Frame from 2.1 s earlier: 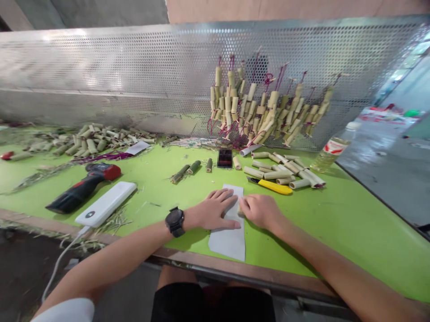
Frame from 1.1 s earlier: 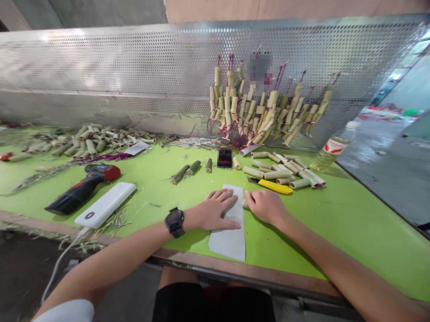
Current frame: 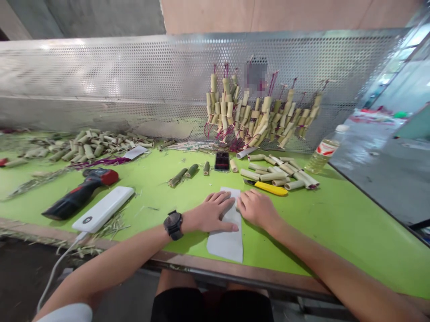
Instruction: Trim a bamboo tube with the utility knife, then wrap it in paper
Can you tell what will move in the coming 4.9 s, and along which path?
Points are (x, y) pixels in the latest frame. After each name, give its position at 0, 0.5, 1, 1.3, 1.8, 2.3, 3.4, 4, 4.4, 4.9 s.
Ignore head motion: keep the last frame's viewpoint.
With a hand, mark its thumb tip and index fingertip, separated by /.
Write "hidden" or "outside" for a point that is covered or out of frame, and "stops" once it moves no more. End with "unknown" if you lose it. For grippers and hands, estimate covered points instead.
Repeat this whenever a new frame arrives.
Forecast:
white paper sheet: (226, 225) (226, 225) (226, 225) (226, 225) (226, 225) (227, 224) (233, 227) (234, 229) stops
short bamboo tube: (239, 209) (232, 218) (234, 216) (233, 217) (236, 214) (242, 203) (242, 205) (234, 214) (236, 214) (234, 219)
left hand: (239, 229)/(236, 197) (239, 230)/(237, 197) (239, 231)/(237, 197) (239, 230)/(237, 197) (239, 231)/(236, 197) (232, 238)/(235, 194) (238, 237)/(238, 193) unknown
right hand: (239, 196)/(243, 202) (233, 203)/(237, 212) (232, 202)/(238, 211) (233, 201)/(237, 209) (235, 200)/(241, 210) (239, 194)/(246, 205) (240, 194)/(246, 204) (234, 200)/(238, 208) (235, 200)/(240, 210) (231, 205)/(237, 214)

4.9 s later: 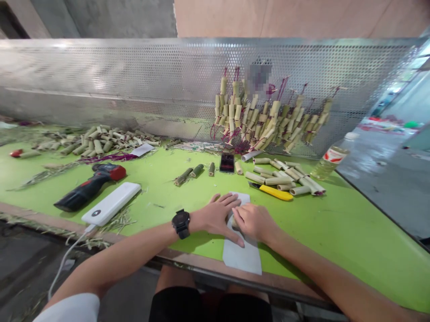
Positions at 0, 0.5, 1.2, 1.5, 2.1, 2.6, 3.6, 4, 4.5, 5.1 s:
short bamboo tube: (237, 223) (237, 221) (236, 220) (240, 213) (239, 217) stops
left hand: (243, 244)/(244, 199) (243, 244)/(244, 199) (244, 244)/(244, 199) (244, 243)/(244, 199) (244, 243)/(244, 200) (244, 243)/(244, 200) (245, 238)/(244, 201) (244, 236)/(243, 200) unknown

